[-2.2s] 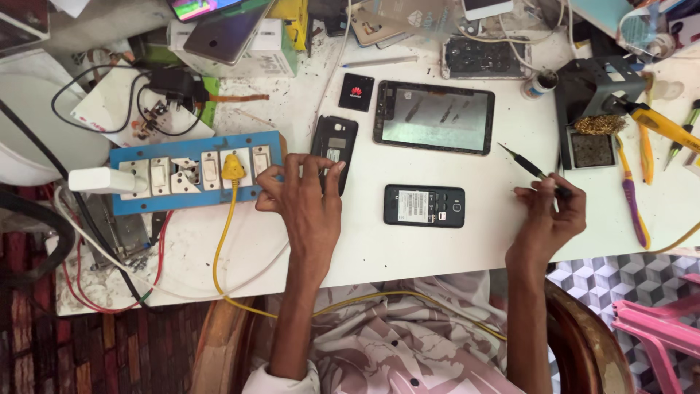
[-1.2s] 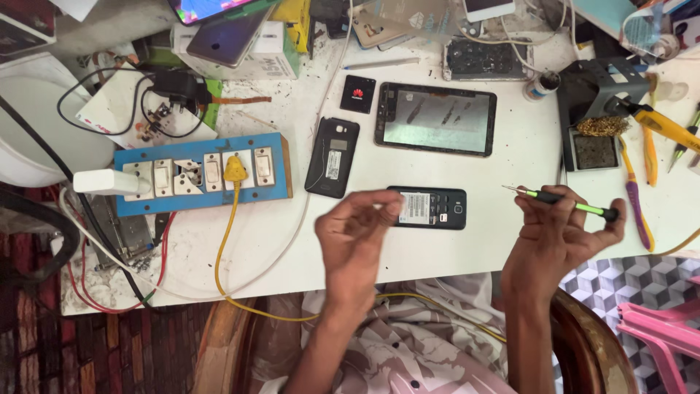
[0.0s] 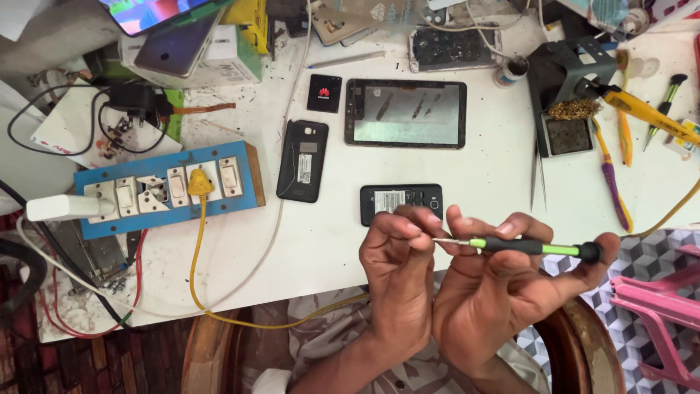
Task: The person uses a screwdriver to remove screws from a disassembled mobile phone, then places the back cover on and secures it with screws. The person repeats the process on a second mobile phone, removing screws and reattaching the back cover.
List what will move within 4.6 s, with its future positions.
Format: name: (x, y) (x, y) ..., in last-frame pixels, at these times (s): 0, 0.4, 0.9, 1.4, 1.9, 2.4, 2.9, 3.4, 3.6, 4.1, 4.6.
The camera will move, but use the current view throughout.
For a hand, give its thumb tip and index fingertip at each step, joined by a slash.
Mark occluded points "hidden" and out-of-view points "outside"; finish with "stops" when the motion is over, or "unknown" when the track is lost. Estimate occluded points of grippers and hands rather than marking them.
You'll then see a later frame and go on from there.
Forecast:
black and green precision screwdriver: (518, 246) (513, 252) (523, 261) (532, 264) (511, 221) (492, 212) (461, 213) (455, 212) (453, 212) (490, 192) (502, 187)
small black phone with exposed back: (401, 204) (401, 204) (401, 204) (401, 204) (401, 204) (401, 204) (401, 204) (401, 204) (401, 204) (405, 206) (396, 186)
left hand: (424, 236)/(416, 234) (427, 246)/(418, 244) (435, 254)/(426, 249) (431, 257)/(423, 253) (431, 231)/(421, 229) (448, 221)/(444, 217) (429, 214)/(432, 204) (427, 212)/(428, 202) (426, 211)/(425, 193) (409, 230)/(403, 195) (404, 211)/(392, 178)
right hand: (506, 249)/(601, 243) (498, 251)/(604, 245) (501, 263)/(608, 264) (494, 269)/(612, 279) (499, 228)/(596, 199) (492, 219)/(522, 192) (458, 221)/(455, 210) (455, 217)/(446, 206) (455, 214)/(446, 205) (495, 191)/(513, 181) (498, 187)/(544, 177)

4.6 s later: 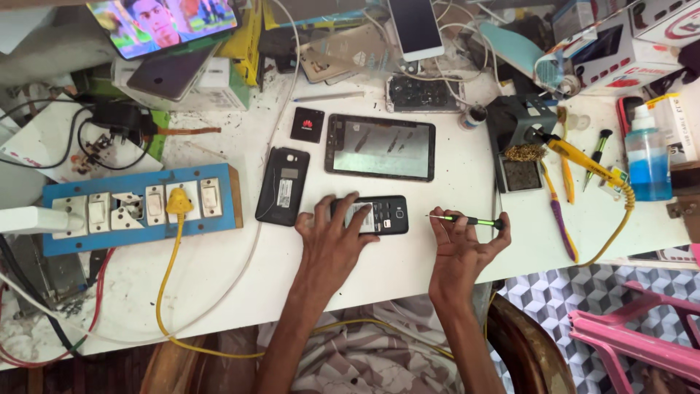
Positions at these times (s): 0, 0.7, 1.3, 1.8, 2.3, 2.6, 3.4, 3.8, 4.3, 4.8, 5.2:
black and green precision screwdriver: (467, 220) (457, 226) (454, 230) (451, 229) (445, 228) (443, 227) (433, 212) (438, 208) (427, 204) (441, 205) (436, 213)
left hand: (377, 240)/(366, 208) (354, 248)/(393, 231) (362, 242)/(401, 229) (363, 243)/(403, 229) (365, 241)/(403, 229) (364, 240)/(403, 227) (414, 220)/(426, 214) (413, 220)/(435, 213) (416, 211)/(428, 208) (427, 216)/(432, 211) (426, 221)/(434, 212)
right hand: (463, 219)/(504, 212) (445, 224)/(505, 215) (441, 226)/(494, 221) (439, 229)/(487, 217) (434, 229)/(473, 216) (432, 228)/(474, 212) (439, 211)/(440, 206) (436, 207)/(444, 212) (435, 211)/(430, 209) (440, 207)/(446, 212) (442, 219)/(436, 215)

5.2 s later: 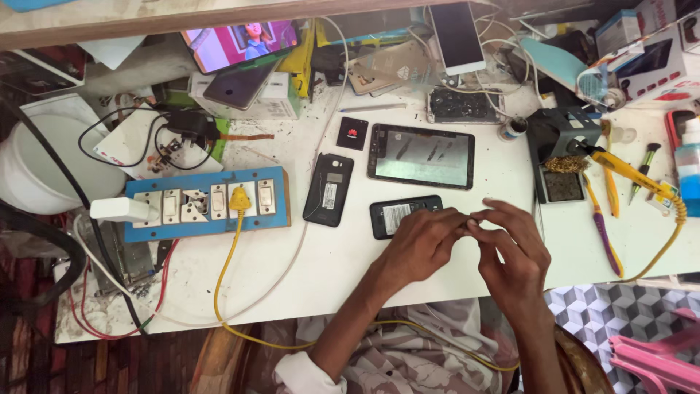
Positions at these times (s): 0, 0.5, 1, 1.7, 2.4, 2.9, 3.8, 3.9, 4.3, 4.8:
black and green precision screwdriver: (472, 221) (469, 216) (467, 221) (505, 196) (499, 198) (505, 201) (506, 200) (510, 207) (508, 208) (535, 219)
left hand: (461, 229)/(470, 220) (450, 227)/(467, 214) (427, 238)/(420, 203) (337, 233)/(341, 211) (322, 220)/(328, 216) (323, 228)/(335, 225) (321, 216)/(330, 207) (318, 219)/(328, 208) (327, 219)/(339, 214) (321, 212)/(337, 214)
right hand: (479, 228)/(473, 223) (475, 218)/(474, 218) (475, 218)/(490, 222) (514, 208)/(533, 216) (501, 212)/(523, 208) (515, 214)/(536, 213) (520, 212)/(540, 213) (526, 213)/(544, 213) (530, 212)/(544, 213) (569, 235)/(545, 226)

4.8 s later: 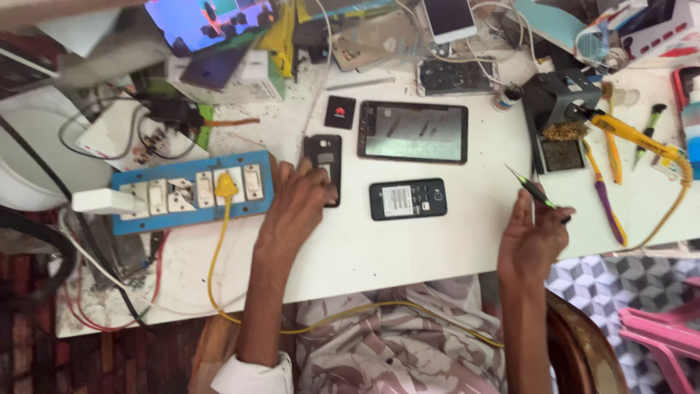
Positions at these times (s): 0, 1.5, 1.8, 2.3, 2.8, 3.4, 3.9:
black and green precision screwdriver: (537, 193) (507, 224) (508, 226) (511, 226) (515, 229) (496, 236) (487, 238)
left hand: (316, 197)/(333, 198) (339, 205)/(342, 207) (333, 207)/(342, 208) (334, 203)/(344, 197) (335, 208)/(343, 202) (341, 199)/(330, 182) (359, 196)/(351, 187)
right hand: (572, 207)/(547, 199) (539, 226)/(525, 219) (534, 227)/(520, 223) (531, 225)/(520, 223) (533, 225)/(522, 223) (514, 228)/(503, 224) (506, 235)/(497, 232)

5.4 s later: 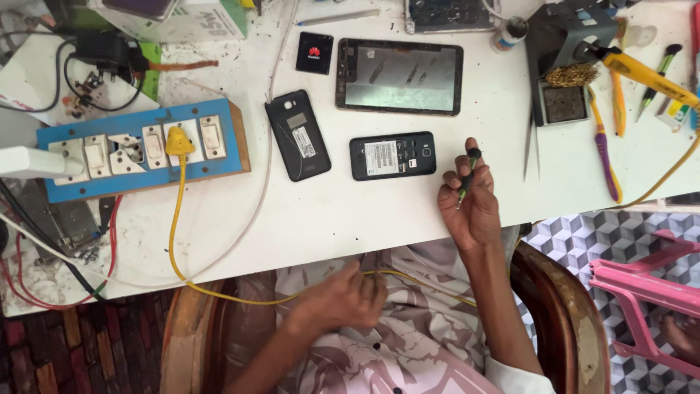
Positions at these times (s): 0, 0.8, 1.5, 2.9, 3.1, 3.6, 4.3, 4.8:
black and green precision screwdriver: (466, 181) (464, 179) (462, 180) hidden hidden (406, 278) (465, 220) (462, 213)
left hand: (373, 281)/(374, 274) (358, 262)/(358, 259) (348, 275)/(363, 268) (352, 276)/(367, 266) (362, 269)/(367, 268) (358, 291)/(371, 274) (418, 221)/(426, 207) (394, 197)/(411, 191)
right hand: (487, 169)/(470, 144) (485, 169)/(469, 142) (479, 172)/(466, 144) (407, 278)/(395, 268) (408, 277)/(396, 267) (405, 288)/(407, 268) (439, 215)/(426, 219) (436, 211)/(420, 200)

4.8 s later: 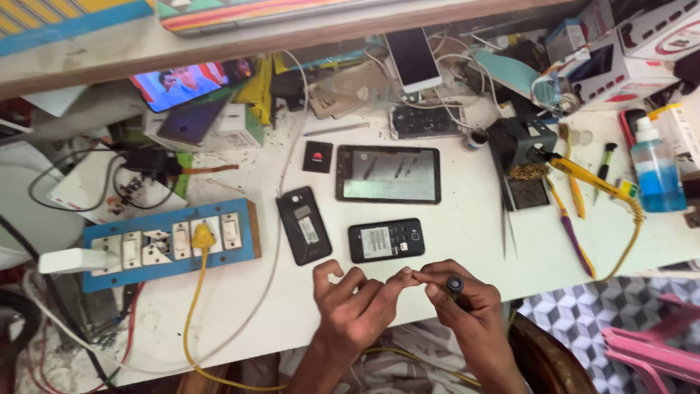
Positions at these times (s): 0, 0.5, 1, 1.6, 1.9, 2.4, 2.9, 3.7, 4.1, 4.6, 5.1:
black and green precision screwdriver: (453, 288) (444, 269) (446, 247) (461, 263) (449, 251) (461, 259) (473, 262) (485, 272) (487, 270) (498, 276) (503, 278)
left hand: (389, 275)/(403, 270) (387, 260)/(386, 260) (396, 260)/(388, 258) (403, 265)/(403, 261) (398, 255)/(397, 254) (399, 259)/(403, 256) (412, 261)/(414, 261) (413, 269)/(415, 266) (418, 271)/(419, 268) (422, 272)/(425, 267) (424, 272)/(428, 264)
right hand: (429, 286)/(414, 276) (452, 260)/(437, 252) (454, 244)/(459, 234) (461, 261)/(514, 248) (440, 249)/(501, 235) (450, 259)/(510, 245) (462, 264)/(531, 247) (468, 274)/(551, 261) (472, 271)/(549, 254) (482, 279)/(569, 264) (481, 275)/(578, 268)

